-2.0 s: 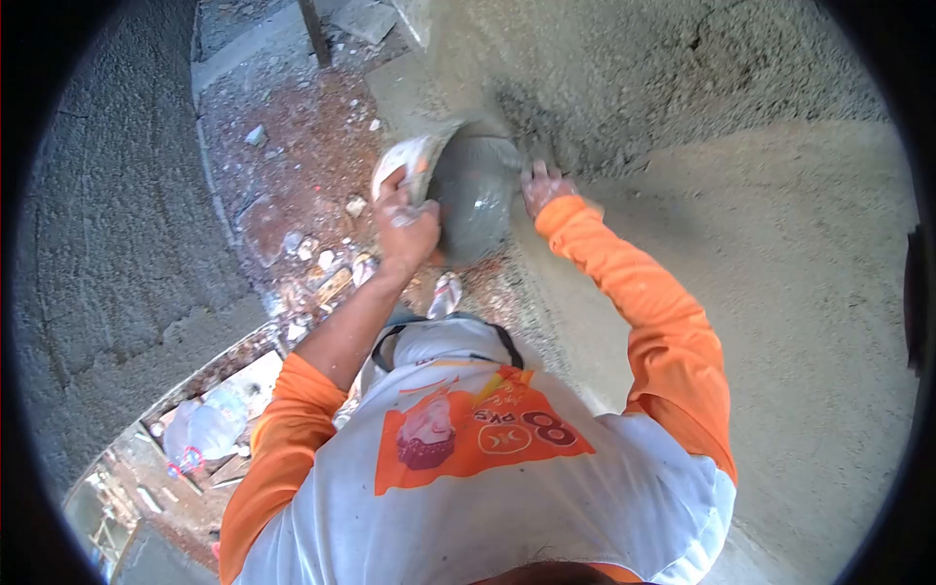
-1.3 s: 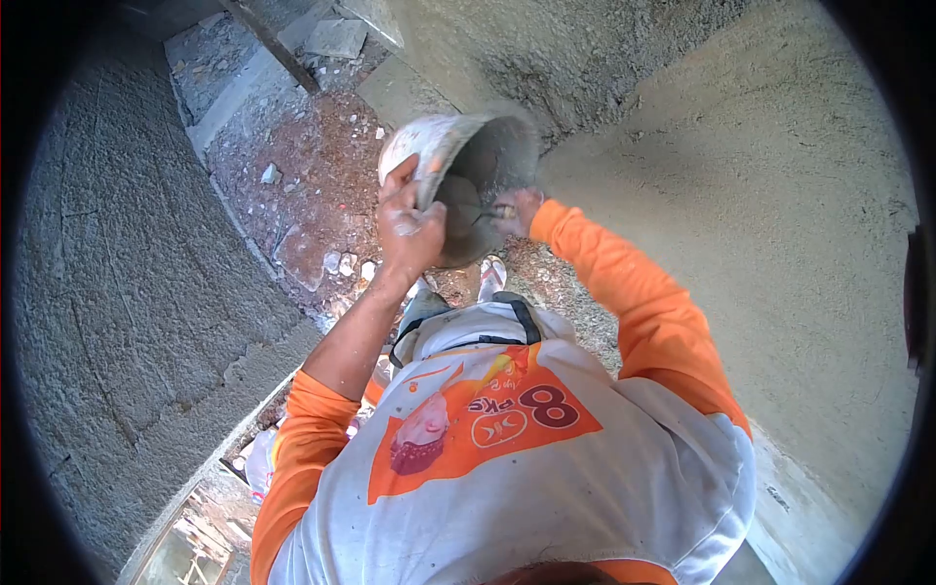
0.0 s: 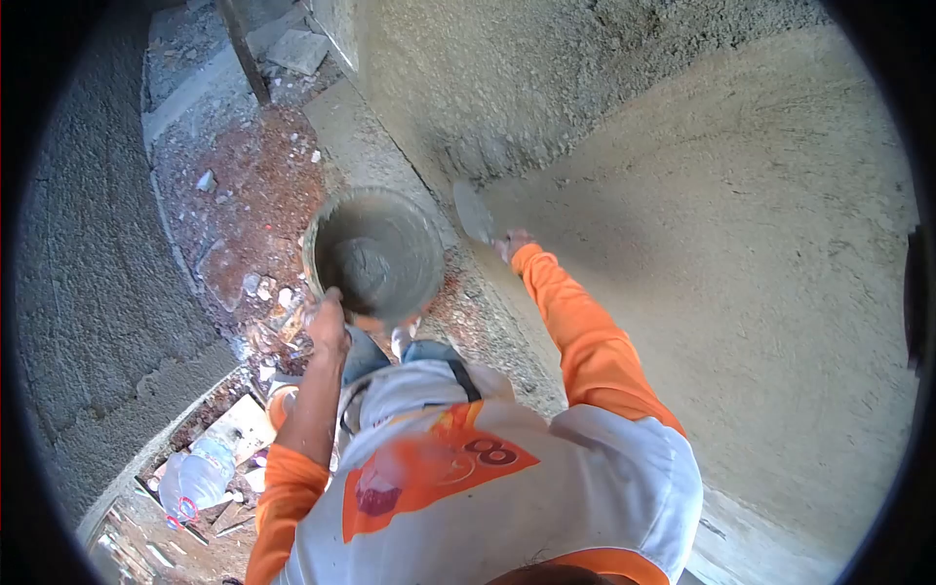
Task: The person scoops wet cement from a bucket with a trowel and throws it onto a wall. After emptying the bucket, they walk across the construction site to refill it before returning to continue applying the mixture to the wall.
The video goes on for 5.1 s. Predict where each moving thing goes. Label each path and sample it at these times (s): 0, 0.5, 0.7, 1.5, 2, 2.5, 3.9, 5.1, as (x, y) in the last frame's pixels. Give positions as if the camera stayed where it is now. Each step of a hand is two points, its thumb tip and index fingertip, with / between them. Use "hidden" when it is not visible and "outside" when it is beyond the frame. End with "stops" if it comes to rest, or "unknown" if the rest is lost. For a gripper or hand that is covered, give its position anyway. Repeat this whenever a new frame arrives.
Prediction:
cement-coated white and orange bucket: (374, 257) (370, 284) (394, 270) (327, 326) (415, 278) (393, 286) (317, 314) (303, 287)
wooden-handled steel trowel: (477, 216) (578, 154) (665, 96) (545, 206) (598, 196) (425, 232) (335, 309) (316, 261)
left hand: (335, 292)/(327, 289) (333, 308)/(332, 303) (351, 286)/(348, 279) (295, 347)/(294, 344) (365, 301)/(364, 289) (345, 318)/(338, 302) (273, 335)/(268, 306) (256, 329)/(249, 311)
right hand: (496, 240)/(510, 235) (607, 200)/(615, 205) (660, 193)/(668, 195) (565, 238)/(576, 240) (615, 307)/(603, 296) (463, 287)/(463, 265) (367, 345)/(368, 337) (364, 285)/(362, 264)

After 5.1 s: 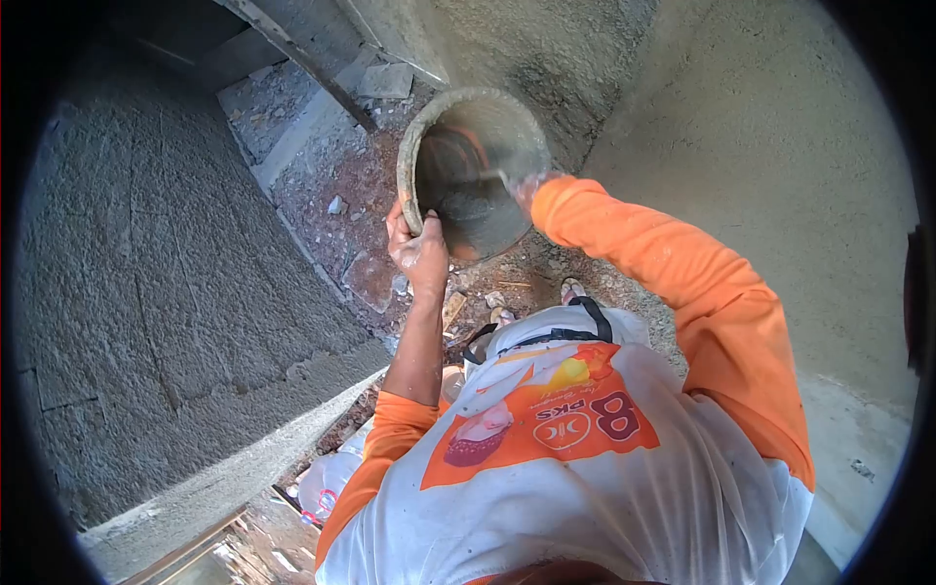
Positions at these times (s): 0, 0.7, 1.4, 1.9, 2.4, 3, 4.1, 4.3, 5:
cement-coated white and orange bucket: (472, 174) (484, 177) (524, 188) (483, 220) (424, 226) (397, 223) (412, 213) (428, 201) (535, 182)
wooden-handled steel trowel: (475, 178) (515, 165) (543, 199) (499, 237) (444, 221) (442, 98) (441, 169) (452, 215) (544, 176)
left hand: (433, 217)/(425, 202) (456, 212)/(458, 211) (503, 200)/(502, 193) (452, 247)/(447, 238) (401, 262)/(394, 257) (381, 256)/(374, 253) (394, 250)/(392, 244) (413, 243)/(412, 239) (512, 214)/(509, 212)
right hand: (521, 188)/(515, 177) (553, 188)/(550, 175) (571, 217)/(569, 199) (539, 264)/(549, 244) (484, 237)/(493, 216) (487, 93)/(495, 98) (478, 205)/(471, 191) (497, 216)/(498, 212) (582, 186)/(572, 173)

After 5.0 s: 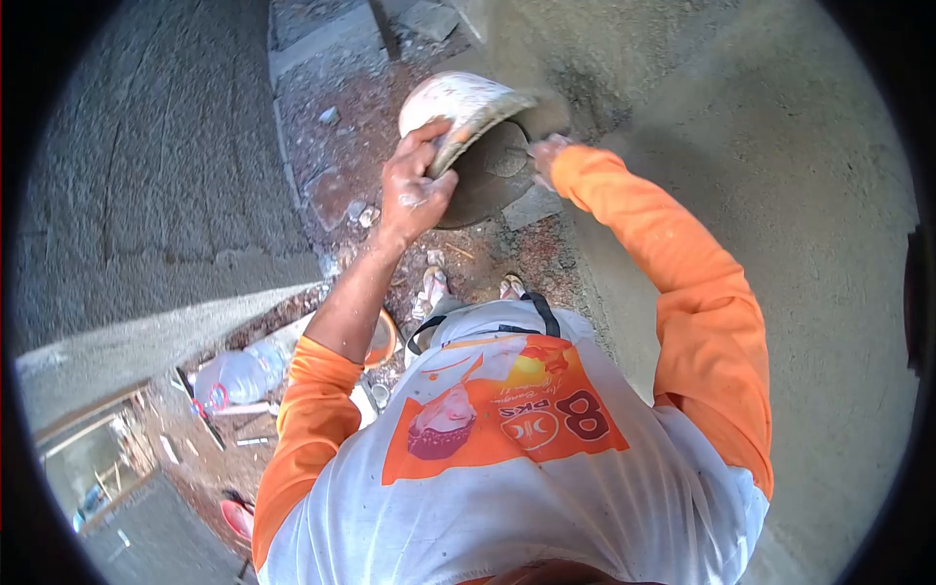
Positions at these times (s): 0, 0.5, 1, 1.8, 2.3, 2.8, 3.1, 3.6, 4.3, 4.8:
cement-coated white and orange bucket: (477, 146) (462, 211) (367, 357) (433, 441) (492, 469) (388, 491) (421, 515) (561, 495) (346, 579) (298, 458)
wooden-handled steel trowel: (507, 152) (472, 220) (491, 190) (521, 229) (462, 251) (436, 266) (422, 275) (378, 359) (373, 476) (345, 460)
left hand: (441, 168)/(439, 165) (410, 220)/(419, 228) (347, 377)/(371, 387) (429, 470)/(453, 462) (476, 489)/(490, 475) (402, 510)/(410, 500) (449, 518)/(451, 511) (554, 503)/(562, 494) (370, 584)/(370, 580) (420, 570)/(434, 564)
right hand: (540, 176)/(538, 160) (521, 262)/(522, 237) (567, 207)/(563, 201) (520, 223)/(529, 219) (485, 252)/(493, 245) (529, 250)/(539, 238) (440, 272)/(456, 260) (390, 356)/(393, 338) (386, 482)/(389, 467) (351, 466)/(355, 455)

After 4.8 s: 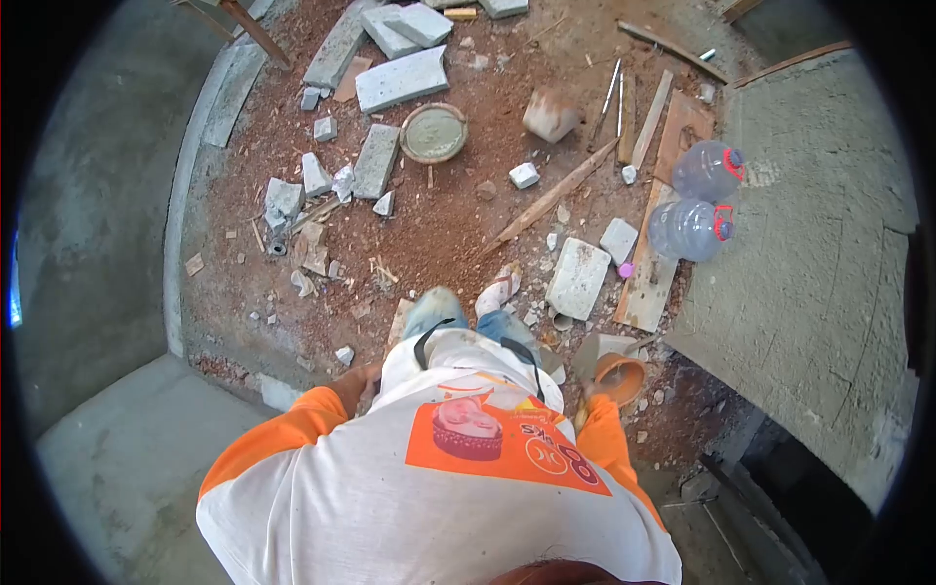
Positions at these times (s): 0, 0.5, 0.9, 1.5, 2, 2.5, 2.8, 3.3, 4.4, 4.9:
wooden-handled steel trowel: (586, 363) (589, 333) (459, 378) (417, 393) (340, 392) (396, 481) (430, 526) (442, 521) (625, 493) (642, 460)
cement-stained bucket with wire handle: (433, 133) (433, 133) (433, 133) (443, 137) (483, 159) (536, 285) (558, 381) (590, 440) (663, 470) (661, 465)
left hand: (403, 375)/(398, 383) (395, 160)/(385, 162) (442, 128)/(433, 123) (454, 122)/(445, 122) (503, 152)/(493, 152) (572, 296)/(559, 287) (585, 400)/(575, 395) (610, 463)/(601, 454) (672, 478)/(669, 479) (678, 456)/(680, 448)
right hand: (584, 381)/(585, 387) (568, 337)/(569, 344) (445, 369)/(437, 384) (395, 384)/(384, 393) (311, 386)/(311, 386) (371, 476)/(380, 478) (414, 528)/(415, 527) (444, 531)/(436, 531) (627, 505)/(624, 505) (649, 468)/(648, 469)

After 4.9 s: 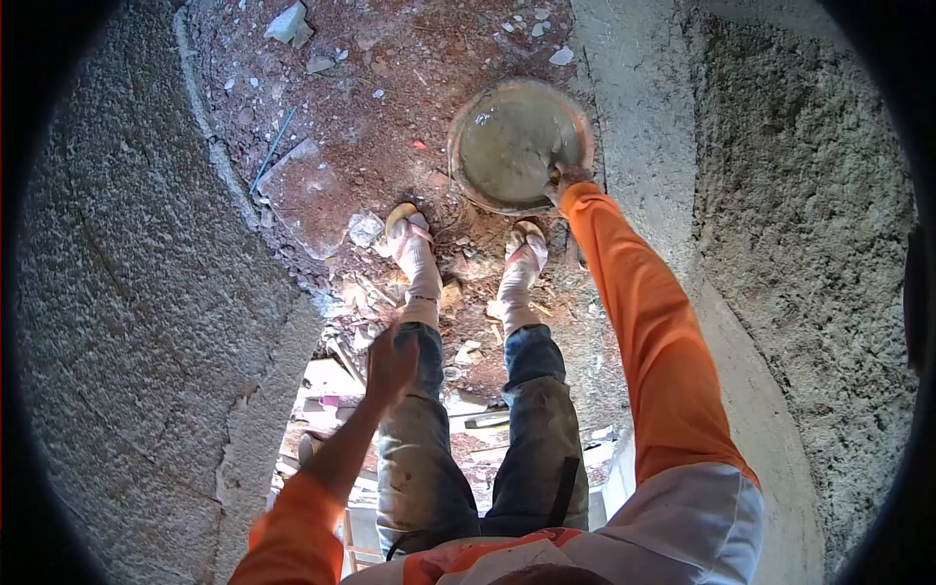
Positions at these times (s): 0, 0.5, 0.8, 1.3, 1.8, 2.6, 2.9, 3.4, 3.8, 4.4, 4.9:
wooden-handled steel trowel: (544, 165) (556, 159) (589, 186) (589, 186) (588, 197) (554, 119) (549, 143) (536, 156) (564, 182) (548, 161) (540, 153)
left hand: (416, 339)/(397, 321) (413, 406)/(392, 376) (413, 399)/(391, 371) (413, 403)/(394, 377) (417, 403)/(396, 378) (412, 407)/(393, 380) (412, 402)/(393, 378) (414, 396)/(395, 373) (419, 404)/(398, 377) (414, 397)/(396, 376) (416, 404)/(398, 381)
right hand: (548, 185)/(557, 172) (605, 220)/(602, 219) (596, 310)/(615, 300) (614, 201)/(634, 191) (598, 229)/(624, 233) (549, 148)/(558, 150) (548, 168)/(554, 170) (539, 193)/(545, 183) (587, 214)/(586, 200) (550, 179)/(556, 175) (536, 189)/(543, 184)

